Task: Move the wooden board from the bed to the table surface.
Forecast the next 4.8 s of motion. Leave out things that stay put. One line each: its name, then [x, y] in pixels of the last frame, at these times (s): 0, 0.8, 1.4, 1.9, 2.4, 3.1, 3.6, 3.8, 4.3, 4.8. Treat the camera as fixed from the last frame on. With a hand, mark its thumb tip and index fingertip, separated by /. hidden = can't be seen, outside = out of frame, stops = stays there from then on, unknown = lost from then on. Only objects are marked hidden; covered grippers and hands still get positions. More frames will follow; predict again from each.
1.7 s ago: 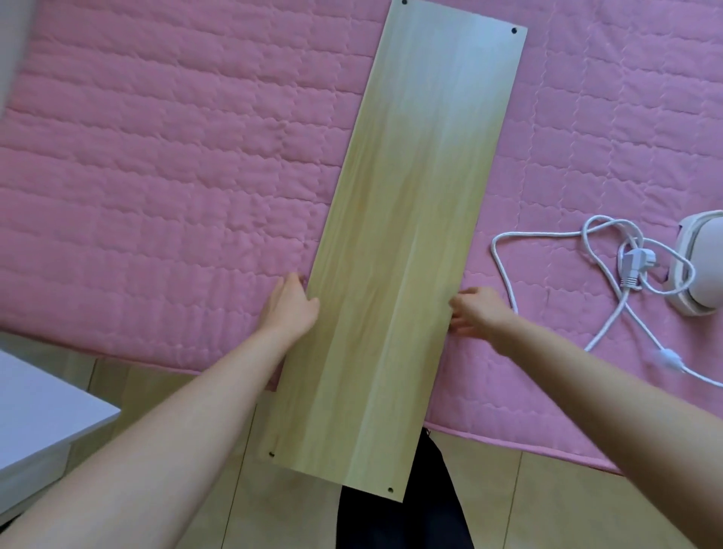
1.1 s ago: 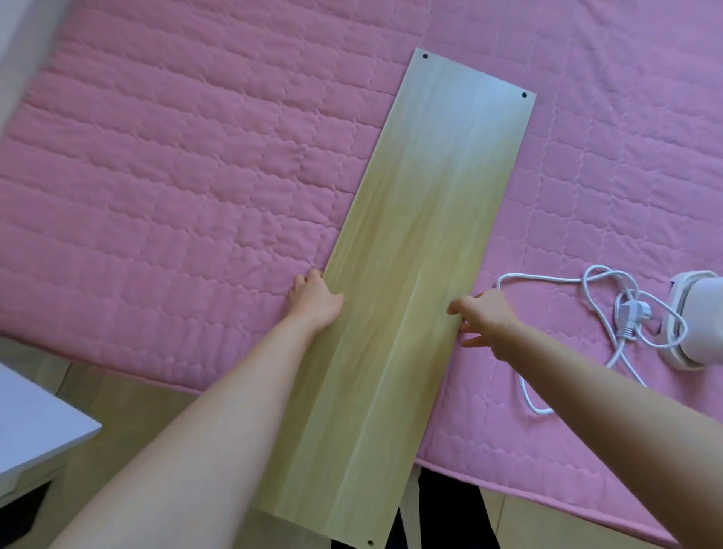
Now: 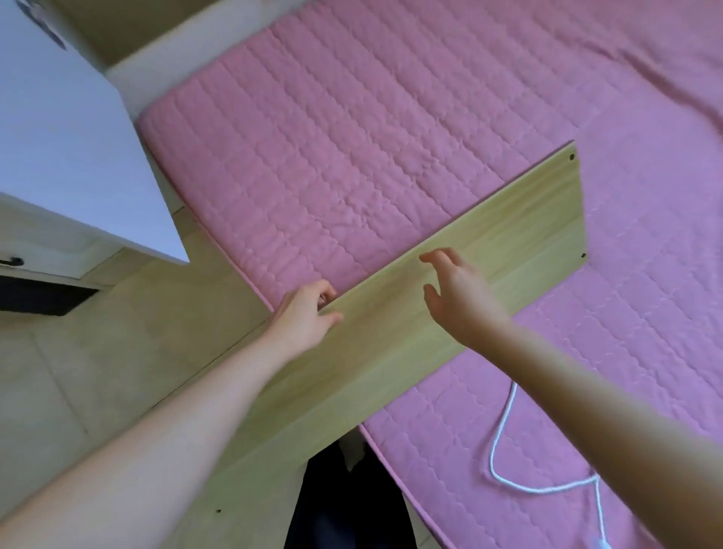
light wooden board: [395, 328] [379, 359] [337, 375] outside hidden hidden hidden hidden hidden hidden
left hand: [342, 317]/[335, 304] [351, 377]/[350, 363] [264, 421]/[261, 405] outside unknown
right hand: [432, 285]/[423, 257] [424, 343]/[413, 337] [430, 361]/[385, 357] outside unknown

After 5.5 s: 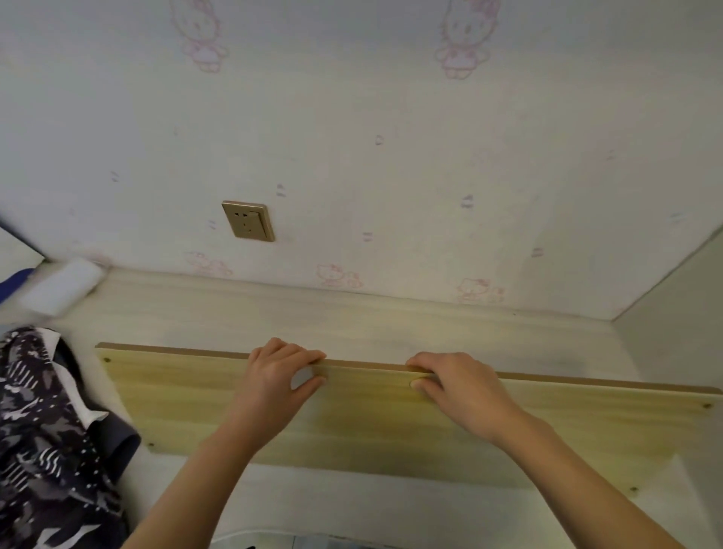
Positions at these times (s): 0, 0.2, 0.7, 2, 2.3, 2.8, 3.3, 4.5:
light wooden board: [395, 419] [394, 412] [379, 398] [356, 409] [353, 409] [352, 407] [346, 406] [335, 406]
left hand: [323, 375]/[323, 355] [319, 369]/[306, 339] [310, 407]/[293, 369] [303, 414]/[295, 382] [301, 413]/[295, 381] [285, 412]/[280, 385] [276, 409]/[273, 377] [278, 422]/[291, 386]
right hand: [412, 374]/[401, 361] [407, 364]/[400, 356] [385, 364]/[393, 332] [373, 363]/[374, 349] [372, 394]/[376, 366] [391, 422]/[409, 402] [383, 422]/[402, 406] [419, 489]/[421, 444]

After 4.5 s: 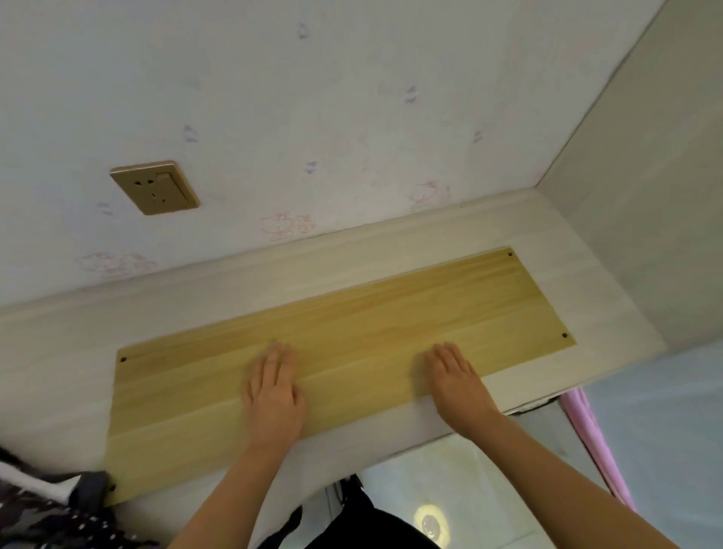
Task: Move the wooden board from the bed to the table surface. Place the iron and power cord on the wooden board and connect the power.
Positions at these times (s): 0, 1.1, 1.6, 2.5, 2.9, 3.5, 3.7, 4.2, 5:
left hand: [293, 390]/[290, 352] outside outside outside outside outside outside outside outside
right hand: [448, 383]/[433, 347] outside outside outside outside outside outside outside outside

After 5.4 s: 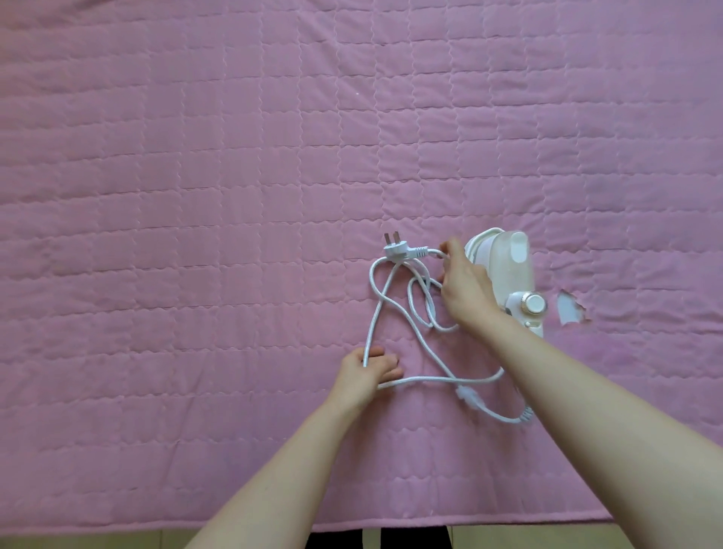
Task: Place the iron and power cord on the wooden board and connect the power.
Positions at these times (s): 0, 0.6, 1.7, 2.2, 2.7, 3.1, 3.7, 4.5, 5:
small cream handheld iron: [519, 291] [519, 291] [519, 291] [519, 291] [519, 291] [519, 291] [514, 292] [544, 293] [591, 297]
white iron resting base: [478, 251] [478, 251] [478, 251] [478, 251] [478, 251] [478, 251] [478, 251] [521, 295] [571, 319]
white power cord with plug: [416, 325] [396, 352] [421, 374] [415, 378] [427, 384] [424, 373] [446, 342] [474, 345] [495, 366]
left hand: [402, 362]/[390, 354] [384, 364]/[380, 347] [429, 343]/[405, 356] [398, 354]/[399, 357] [426, 377]/[422, 360] [413, 363]/[418, 350] [427, 296]/[418, 297] [488, 307]/[464, 307] [493, 327]/[478, 325]
right hand: [452, 271]/[441, 257] [429, 330]/[422, 321] [414, 318]/[418, 323] [443, 338]/[441, 331] [445, 345]/[429, 328] [503, 352]/[486, 326] [519, 321]/[532, 327] [565, 325]/[573, 338] [606, 345]/[634, 342]

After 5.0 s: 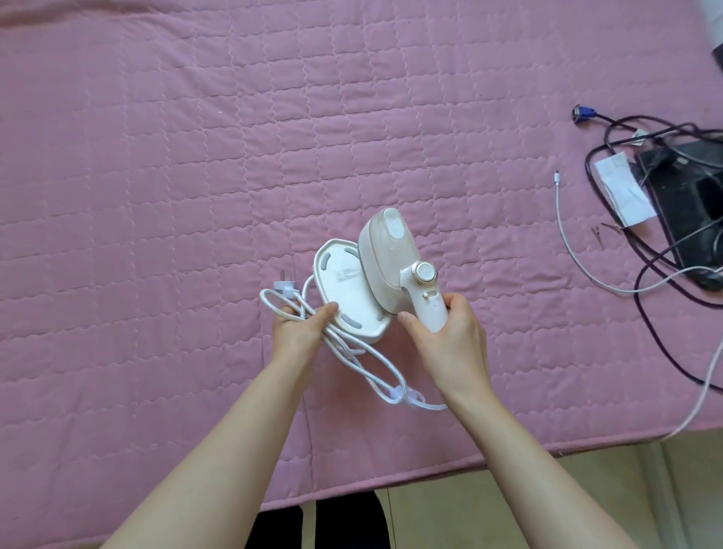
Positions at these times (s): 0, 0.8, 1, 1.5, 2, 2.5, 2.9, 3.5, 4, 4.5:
small cream handheld iron: [404, 272] [166, 378] outside hidden hidden hidden hidden hidden hidden hidden
white iron resting base: [350, 290] [80, 464] outside hidden hidden hidden hidden hidden hidden hidden
white power cord with plug: [339, 343] outside outside hidden hidden hidden hidden hidden hidden hidden
left hand: [338, 309]/[323, 309] [73, 545]/outside outside unknown
right hand: [403, 309]/[430, 304] [241, 521]/[295, 472] unknown

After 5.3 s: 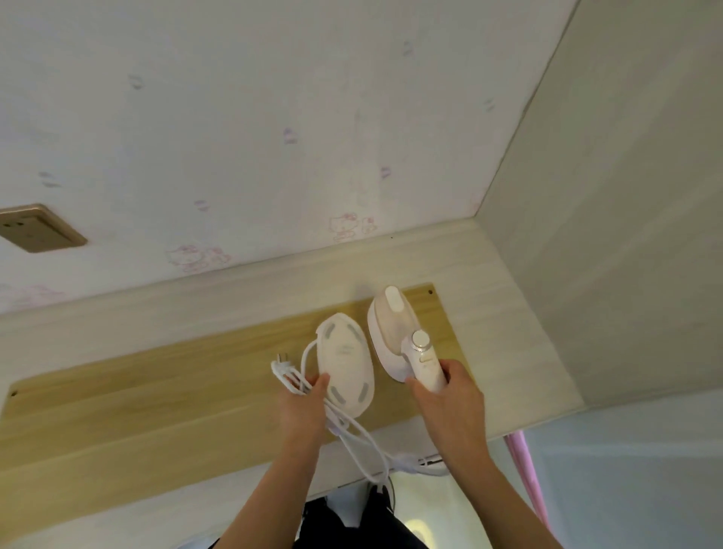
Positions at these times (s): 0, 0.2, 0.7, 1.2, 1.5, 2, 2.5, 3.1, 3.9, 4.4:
small cream handheld iron: [404, 337] [398, 344] [382, 358] [374, 354] [377, 358] [376, 352] [370, 349] stops
white iron resting base: [345, 364] [354, 367] [354, 366] [351, 364] [349, 364] [344, 360] [310, 358] stops
white power cord with plug: [333, 413] [338, 412] [332, 416] [305, 410] [301, 413] [288, 405] [267, 396] [242, 391] [234, 382] [241, 397]
left hand: [326, 376]/[324, 381] [335, 371]/[322, 385] [330, 384]/[323, 385] [292, 384]/[298, 386] [290, 385]/[295, 390] [279, 379]/[282, 382] [256, 363]/[267, 376] [223, 369]/[194, 338] [107, 343]/[98, 324] [142, 358]/[152, 326]
right hand: [409, 375]/[427, 367] [403, 381]/[422, 371] [386, 395]/[405, 385] [377, 390]/[395, 383] [376, 396]/[396, 388] [377, 387]/[398, 377] [346, 365]/[343, 344] [313, 420]/[310, 441] [305, 382]/[295, 391] [276, 353]/[289, 366]

